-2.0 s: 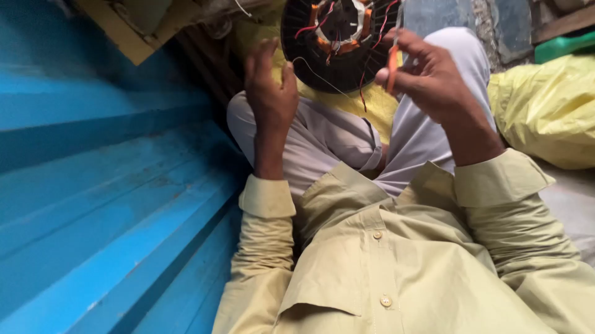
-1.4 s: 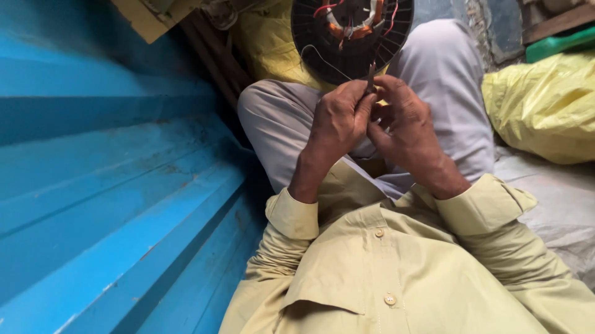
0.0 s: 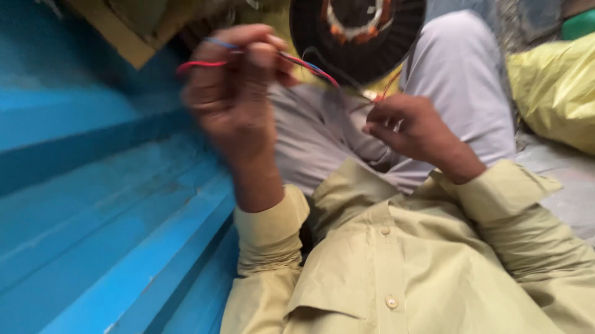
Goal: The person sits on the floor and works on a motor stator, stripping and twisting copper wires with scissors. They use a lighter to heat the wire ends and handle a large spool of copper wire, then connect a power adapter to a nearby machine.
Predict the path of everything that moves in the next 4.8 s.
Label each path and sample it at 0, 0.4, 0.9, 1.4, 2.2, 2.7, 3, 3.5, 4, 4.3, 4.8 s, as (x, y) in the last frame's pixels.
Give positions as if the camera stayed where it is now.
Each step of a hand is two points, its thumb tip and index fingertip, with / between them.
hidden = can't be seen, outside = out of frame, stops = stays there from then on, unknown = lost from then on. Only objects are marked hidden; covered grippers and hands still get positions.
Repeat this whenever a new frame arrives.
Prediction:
orange-handled scissors: (375, 97) (374, 122) stops
bunch of red, blue and black wires: (302, 63) (338, 88) (379, 101) (396, 89) (407, 101) (406, 98) (405, 113) (399, 98) (380, 103) (389, 116) (402, 109)
left hand: (263, 50)/(262, 40) (299, 76)/(299, 64) (348, 112)/(353, 93) (354, 127)/(350, 105) (345, 125)/(343, 105) (406, 107)/(403, 102) (401, 103)/(403, 100) (393, 96)/(388, 93) (379, 101)/(373, 100) (385, 101)/(380, 98) (397, 107)/(390, 108)
right hand: (369, 128)/(371, 121) (387, 116)/(375, 116) (403, 110)/(397, 110) (433, 90)/(426, 94) (448, 85)/(454, 87) (415, 107)/(414, 98) (414, 110)/(414, 103) (422, 106)/(417, 89) (497, 53)/(487, 58) (398, 126)/(403, 111) (412, 112)/(413, 108)

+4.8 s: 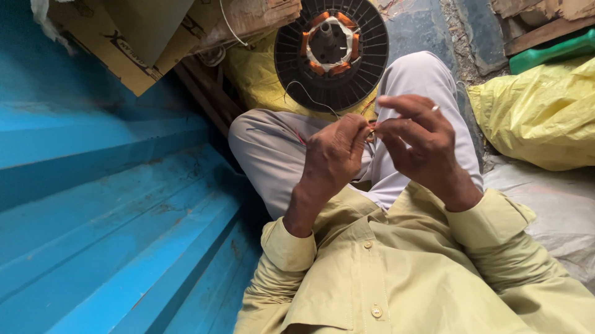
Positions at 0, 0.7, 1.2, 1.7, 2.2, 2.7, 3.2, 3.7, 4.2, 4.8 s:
bunch of red, blue and black wires: (372, 129) (375, 121) (368, 116) (367, 119) (368, 128) (375, 128) (381, 129) (327, 106) (349, 131) (315, 145)
left hand: (368, 126)/(362, 127) (371, 124)/(364, 122) (369, 119)/(361, 114) (323, 126)/(315, 127) (358, 131)/(351, 128) (252, 130)/(251, 125) (380, 136)/(383, 127) (317, 114)/(319, 109) (354, 126)/(338, 109) (308, 114)/(314, 109)
right hand: (382, 131)/(383, 127) (386, 123)/(385, 123) (370, 125)/(359, 125) (403, 107)/(406, 113) (375, 124)/(382, 127) (512, 94)/(513, 83) (385, 128)/(390, 130) (369, 122)/(362, 111) (364, 135)/(354, 125) (378, 132)/(370, 143)

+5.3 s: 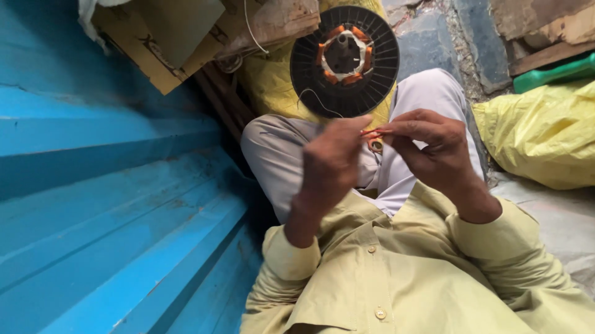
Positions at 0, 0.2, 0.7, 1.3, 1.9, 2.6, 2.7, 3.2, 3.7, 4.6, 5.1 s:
orange-handled scissors: (373, 140) (373, 140) (373, 140) (373, 140) hidden hidden hidden hidden hidden (384, 148) (382, 147)
bunch of red, blue and black wires: (372, 132) (375, 132) (378, 137) (405, 116) (377, 129) (358, 130) (363, 129) (373, 127) (372, 126) (369, 129) (366, 127)
left hand: (359, 134)/(363, 124) (377, 136)/(378, 130) (374, 149)/(372, 142) (319, 129)/(320, 114) (377, 132)/(373, 127) (370, 130)/(373, 127) (373, 132)/(372, 128) (364, 126)/(365, 124) (370, 130)/(370, 125) (369, 131)/(367, 125) (364, 129)/(362, 125)
right hand: (391, 138)/(386, 128) (387, 137)/(380, 127) (388, 131)/(384, 129) (442, 88)/(439, 89) (391, 129)/(383, 124) (384, 130)/(382, 122) (385, 130)/(384, 122) (398, 116)/(384, 124) (366, 142)/(367, 143) (386, 171)/(376, 132) (386, 166)/(376, 135)

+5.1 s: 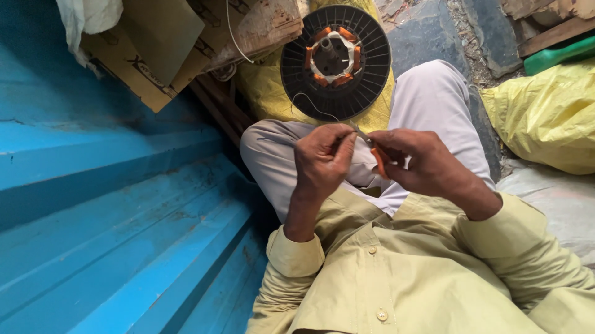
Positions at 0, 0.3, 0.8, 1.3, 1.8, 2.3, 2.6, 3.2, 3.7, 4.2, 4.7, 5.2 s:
orange-handled scissors: (374, 149) (389, 145) (355, 102) (360, 96) (360, 96) (360, 96) (350, 105) (374, 131) (358, 141) (369, 111) (356, 80) (356, 80)
bunch of red, blue and black wires: (354, 133) (351, 130) (343, 127) (346, 123) (350, 121) (355, 124) (351, 118) (343, 118) (338, 120) (336, 117) (337, 108) (314, 72)
left hand: (352, 134)/(350, 130) (349, 136)/(348, 130) (341, 135)/(340, 128) (345, 131)/(345, 129) (337, 123)/(335, 121) (348, 131)/(348, 121) (344, 130)/(344, 120) (336, 126)/(332, 119) (342, 132)/(339, 124) (328, 128)/(327, 127) (333, 115)/(331, 120) (296, 89)/(289, 67)
right hand: (380, 168)/(368, 138) (381, 165)/(376, 125) (375, 110)/(377, 111) (350, 125)/(354, 122) (357, 135)/(353, 124) (363, 119)/(358, 121) (375, 107)/(361, 97) (374, 149)/(369, 115) (366, 159)/(348, 128) (380, 123)/(378, 101) (340, 116)/(338, 107) (365, 66)/(372, 64)

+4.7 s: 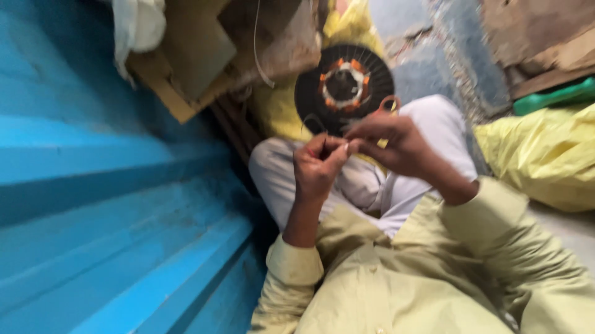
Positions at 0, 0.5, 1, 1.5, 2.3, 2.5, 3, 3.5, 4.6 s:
bunch of red, blue and black wires: (347, 142) (328, 110) (340, 140) (339, 119) (338, 104) (338, 104) (338, 104) hidden hidden
left hand: (347, 146)/(345, 150) (317, 121)/(312, 102) (298, 116)/(301, 100) (315, 106)/(307, 94) (322, 145)/(320, 138) (357, 149)/(351, 157) (375, 139)/(365, 149) outside unknown
right hand: (355, 147)/(353, 139) (378, 107)/(383, 106) (353, 145)/(350, 144) (375, 112)/(377, 103) (517, 44)/(515, 40) outside outside outside unknown

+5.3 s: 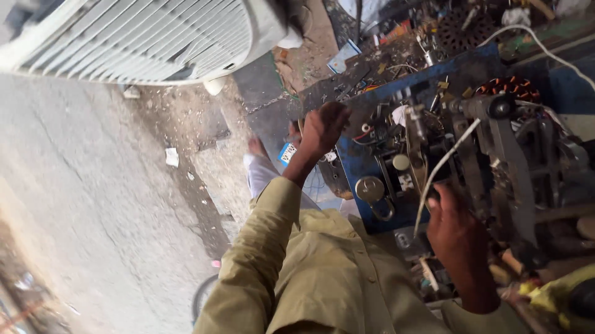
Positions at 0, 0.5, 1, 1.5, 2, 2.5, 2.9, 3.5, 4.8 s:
small lighter: hidden hidden hidden hidden hidden (426, 225) outside outside hidden
left hand: (346, 110)/(345, 115) (415, 85)/(424, 77) (368, 63)/(370, 51) (418, 46)/(417, 48) (373, 145)/(374, 137) (417, 224)/(408, 229) outside outside unknown
right hand: (433, 203)/(439, 187) (463, 112)/(481, 106) (419, 67)/(424, 63) (365, 134)/(372, 129) (409, 171)/(415, 168) outside unknown

